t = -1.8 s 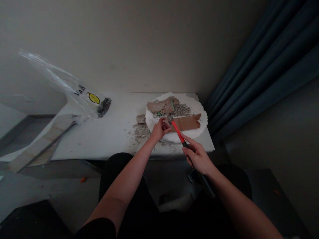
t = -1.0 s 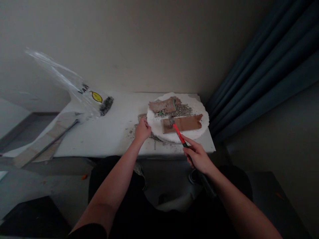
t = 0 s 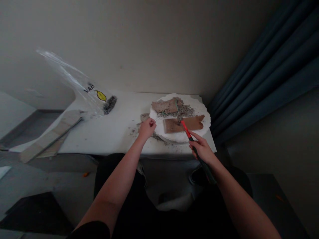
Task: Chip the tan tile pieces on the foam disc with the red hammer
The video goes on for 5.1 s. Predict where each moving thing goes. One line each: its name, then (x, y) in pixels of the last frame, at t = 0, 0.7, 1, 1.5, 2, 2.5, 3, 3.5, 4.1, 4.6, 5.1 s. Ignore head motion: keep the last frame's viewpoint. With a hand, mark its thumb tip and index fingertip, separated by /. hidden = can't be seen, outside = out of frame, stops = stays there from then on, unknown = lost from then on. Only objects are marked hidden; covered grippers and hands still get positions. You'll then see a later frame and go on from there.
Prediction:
left hand: (155, 125)/(155, 124) (174, 125)/(173, 126) (174, 126)/(174, 126) (174, 126)/(175, 127) (175, 128)/(172, 121) (175, 128)/(172, 121) (174, 129)/(172, 122) (165, 125)/(166, 116) (151, 127)/(152, 120) (154, 138)/(153, 138) (153, 139)/(155, 138)

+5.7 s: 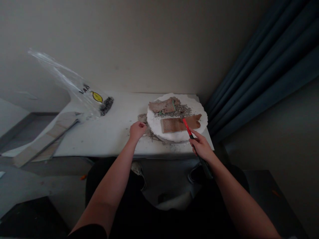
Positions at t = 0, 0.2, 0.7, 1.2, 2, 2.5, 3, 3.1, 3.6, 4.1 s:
thin metal nail: (148, 126) (153, 121) (161, 123) hidden hidden hidden hidden hidden hidden hidden
left hand: (145, 128)/(146, 127) (149, 122)/(150, 122) (160, 126)/(162, 124) (172, 126)/(172, 126) (172, 127)/(173, 126) (173, 128)/(171, 121) stops

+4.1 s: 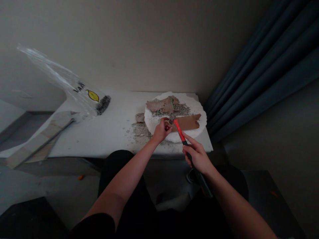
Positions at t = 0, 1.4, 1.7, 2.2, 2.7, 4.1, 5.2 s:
red and black hammer: (185, 143) (183, 145) (183, 146) (194, 138) stops
left hand: (171, 129)/(169, 121) (155, 124)/(152, 115) (147, 127)/(146, 120) (152, 142)/(150, 140) (151, 137)/(150, 136) (171, 125)/(171, 124) (172, 128)/(171, 122)
right hand: (184, 146)/(183, 131) (181, 148)/(180, 135) (181, 149)/(180, 136) (191, 138)/(193, 127) (191, 138)/(192, 127) stops

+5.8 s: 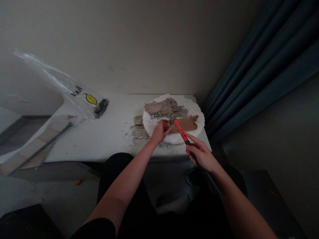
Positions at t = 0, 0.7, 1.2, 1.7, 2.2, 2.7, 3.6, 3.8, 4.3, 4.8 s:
red and black hammer: (187, 143) (186, 144) (188, 144) (183, 146) (187, 143) (189, 132) stops
left hand: (170, 129)/(168, 124) (170, 130)/(168, 124) (170, 131)/(168, 123) (163, 129)/(164, 119) (161, 127)/(162, 119) (157, 129)/(160, 126) (171, 142)/(171, 132) (171, 141)/(170, 132) stops
right hand: (186, 146)/(184, 131) (185, 147)/(183, 132) (185, 146)/(183, 131) (182, 149)/(179, 136) (185, 146)/(183, 133) (187, 133)/(188, 122) (186, 133)/(189, 127) stops

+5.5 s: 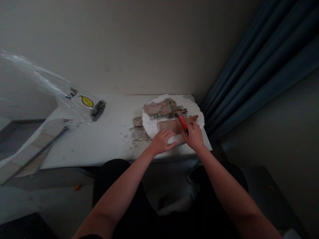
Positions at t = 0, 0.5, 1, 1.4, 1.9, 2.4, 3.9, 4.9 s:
left hand: (177, 144)/(176, 137) (180, 187)/(177, 180) (178, 183)/(178, 175) (178, 184)/(179, 176) (178, 185)/(179, 175) (178, 185)/(180, 177) (179, 185)/(179, 176) (180, 183)/(178, 175)
right hand: (183, 131)/(185, 123) (170, 136)/(169, 133) (173, 130)/(171, 131) stops

